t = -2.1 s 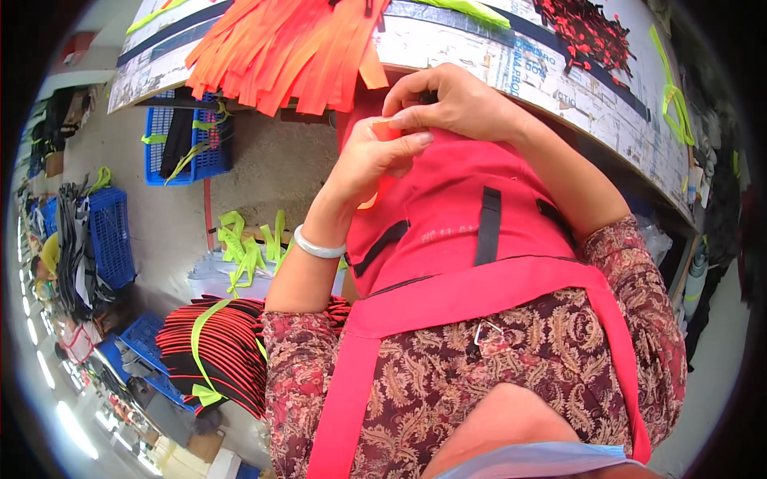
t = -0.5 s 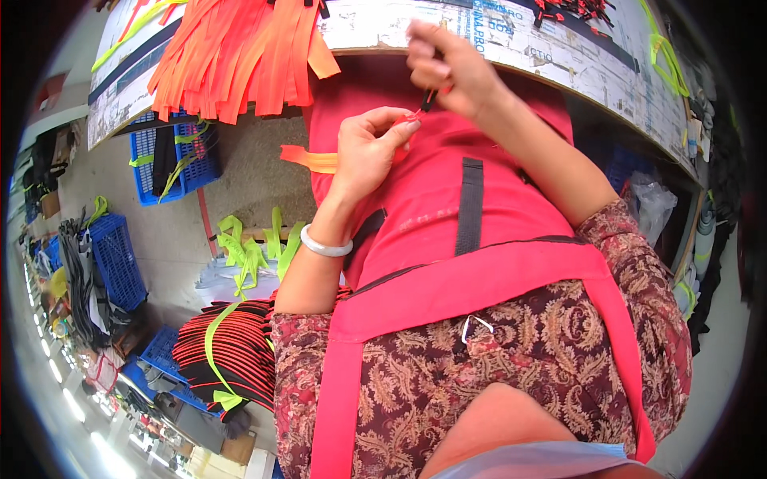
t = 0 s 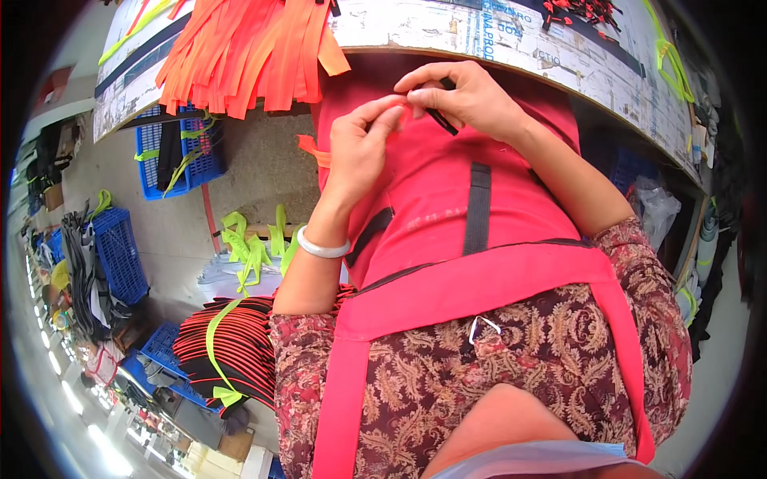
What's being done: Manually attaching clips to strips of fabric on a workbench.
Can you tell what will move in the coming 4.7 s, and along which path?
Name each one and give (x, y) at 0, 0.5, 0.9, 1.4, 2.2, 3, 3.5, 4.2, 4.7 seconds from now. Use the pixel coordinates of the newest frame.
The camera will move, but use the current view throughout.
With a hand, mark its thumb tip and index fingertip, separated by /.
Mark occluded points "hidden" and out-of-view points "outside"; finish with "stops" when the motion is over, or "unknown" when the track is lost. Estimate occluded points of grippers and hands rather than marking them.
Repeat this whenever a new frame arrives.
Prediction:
orange zipper strip: (395, 117) (393, 115) (394, 124) (388, 98) (391, 128) (389, 127) (393, 130) (390, 121) (380, 136)
black zipper pull clip: (440, 119) (426, 127) (433, 126) (409, 130) (402, 155) (407, 151) (412, 153) (411, 141) (401, 133)
left hand: (399, 113)/(402, 102) (395, 111)/(402, 102) (395, 114)/(402, 105) (372, 103)/(382, 90) (373, 123)/(390, 117) (374, 122)/(391, 118) (380, 124)/(393, 123) (371, 116)/(387, 111) (376, 107)/(389, 103)
right hand: (414, 99)/(406, 94) (408, 96)/(399, 100) (404, 104)/(403, 108) (411, 85)/(401, 85) (408, 119)/(409, 120) (406, 122)/(408, 122) (407, 120)/(406, 121) (403, 112)/(407, 114) (399, 107)/(399, 107)

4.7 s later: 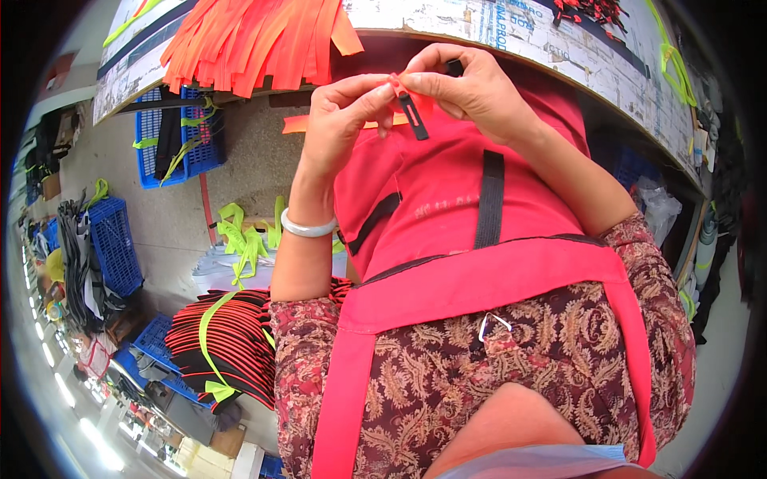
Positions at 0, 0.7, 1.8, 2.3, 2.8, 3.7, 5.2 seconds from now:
orange zipper strip: (389, 117) (393, 114) (398, 108) (355, 120) (448, 119) (415, 87) outside
black zipper pull clip: (411, 115) (368, 138) (370, 122) (426, 68) (431, 64) (444, 57) outside
left hand: (386, 88)/(400, 85) (399, 118)/(405, 100) (399, 115)/(411, 101) (441, 79)/(448, 79) (451, 56)/(459, 57) (429, 39)/(435, 34) (478, 137)/(487, 141)
right hand: (411, 87)/(410, 88) (407, 120)/(406, 102) (409, 112)/(410, 96) (459, 64)/(455, 71) (462, 42)/(468, 46) (429, 95)/(425, 82) unknown

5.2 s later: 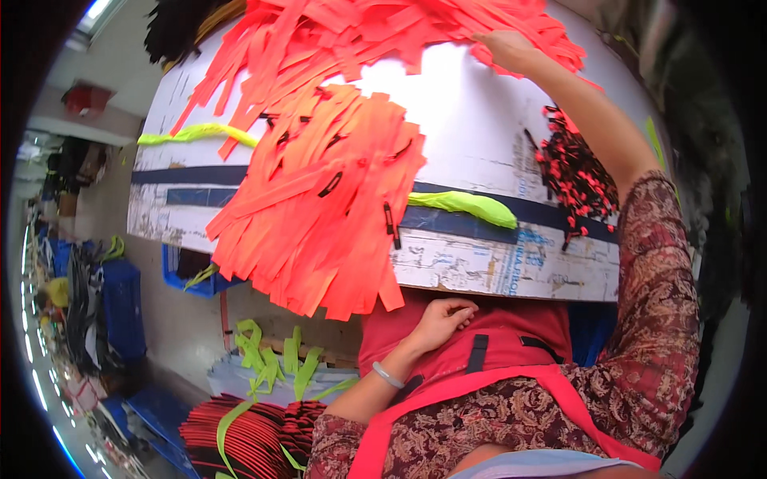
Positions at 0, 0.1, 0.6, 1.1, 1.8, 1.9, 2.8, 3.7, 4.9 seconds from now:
bunch of orange zipper strips: hidden hidden hidden hidden (400, 8) outside (451, 252) (453, 256) (468, 282)
left hand: (470, 310)/(476, 308) (468, 306)/(474, 303) (480, 321)/(488, 321) (480, 324)/(490, 324) (470, 315)/(478, 314) (476, 311)/(483, 309) (479, 263)/(481, 247) (473, 279)/(475, 274) (428, 245)/(465, 238)
right hand: (486, 49)/(473, 37) (447, 56)/(432, 35) (310, 65)/(315, 62) (276, 79)/(253, 68) outside outside (493, 193)/(466, 181) (484, 138)/(468, 147) (485, 262)/(467, 247)

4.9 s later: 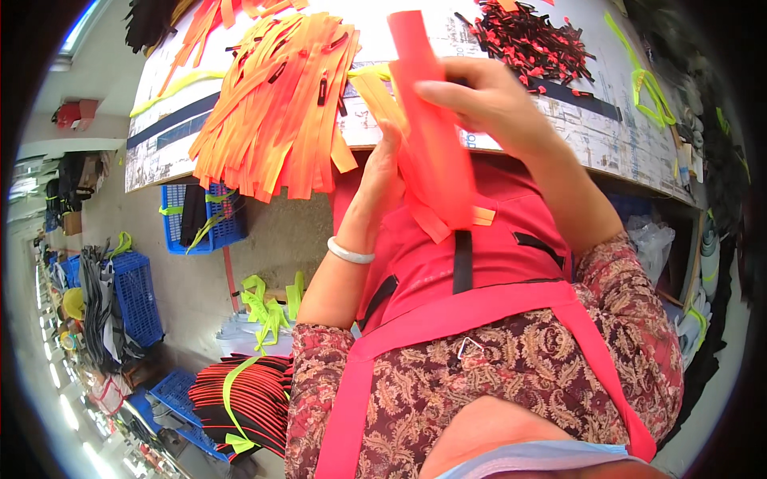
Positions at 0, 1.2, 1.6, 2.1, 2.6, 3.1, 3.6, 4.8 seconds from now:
bunch of orange zipper strips: (431, 150) (426, 137) (417, 138) (404, 158) (399, 172) (394, 166) (389, 174) (379, 150)
left hand: (381, 114)/(432, 117) (453, 170)/(445, 155) (444, 159)/(445, 153) (396, 116)/(435, 131) (381, 111)/(415, 120) (421, 143)/(424, 151) (410, 140)/(412, 140) (394, 124)/(409, 127)
right hand: (429, 96)/(416, 98) (409, 88)/(408, 78) (401, 112)/(400, 98) (411, 89)/(412, 92) (399, 112)/(404, 107) (388, 111)/(388, 99) (370, 118)/(367, 104) outside

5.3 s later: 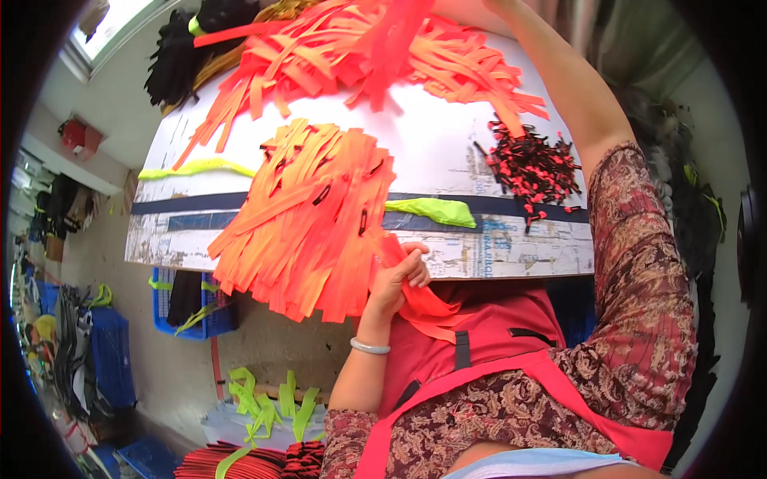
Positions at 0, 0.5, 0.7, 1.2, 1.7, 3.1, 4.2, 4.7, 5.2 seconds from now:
bunch of orange zipper strips: (410, 287) (383, 269) (406, 276) (397, 285) (414, 288) (382, 314) (402, 327) (406, 322) (404, 332)
handful of orange zipper strips: (393, 42) (535, 178) (461, 268) hidden hidden hidden hidden hidden hidden
left hand: (418, 251)/(427, 251) (377, 221)/(392, 214) (396, 249)/(410, 229) (394, 256)/(399, 247) (433, 269)/(429, 258) (357, 270)/(371, 269) (406, 303)/(401, 297) (406, 299)/(401, 300) (407, 298)/(407, 291)
right hand: outside (546, 147)/(525, 134) (451, 248)/(443, 237) (414, 312)/(413, 294) (414, 217)/(400, 211) (406, 312)/(403, 295) (414, 295)/(414, 290) (411, 297)/(412, 306) (417, 284)/(404, 301)

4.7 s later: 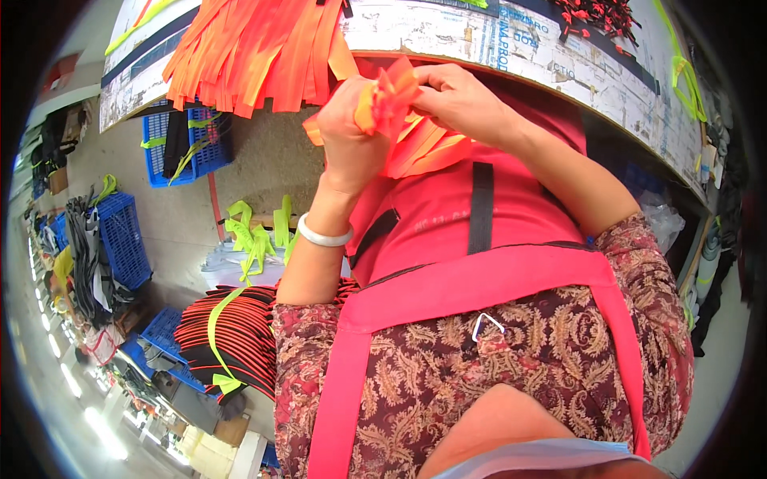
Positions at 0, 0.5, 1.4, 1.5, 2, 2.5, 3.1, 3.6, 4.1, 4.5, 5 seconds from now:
bunch of orange zipper strips: (395, 132) (391, 146) (394, 144) (372, 129) (389, 137) (391, 145) (387, 138) (381, 141) (376, 143) (373, 144) (372, 151)
black zipper pull clip: hidden hidden (437, 79) (453, 75) (446, 106) (442, 122) (426, 108) (418, 129) (418, 143) (407, 145) (416, 155)
left hand: (399, 94)/(390, 94) (400, 93)/(403, 85) (407, 100)/(409, 90) (374, 85)/(380, 71) (401, 91)/(400, 72) (408, 93)/(410, 86) (395, 82)/(394, 71) (397, 93)/(400, 83) (403, 105)/(408, 97) (399, 105)/(404, 97) (398, 114)/(406, 109)
right hand: (408, 95)/(409, 109) (413, 62)/(396, 99) (449, 47)/(424, 47) (466, 35)/(438, 40) (448, 71)/(435, 72) (431, 76)/(417, 80) (449, 65)/(440, 76) (434, 85)/(429, 88) (433, 105)/(434, 107) (432, 116)/(431, 120) (431, 125)/(434, 126)

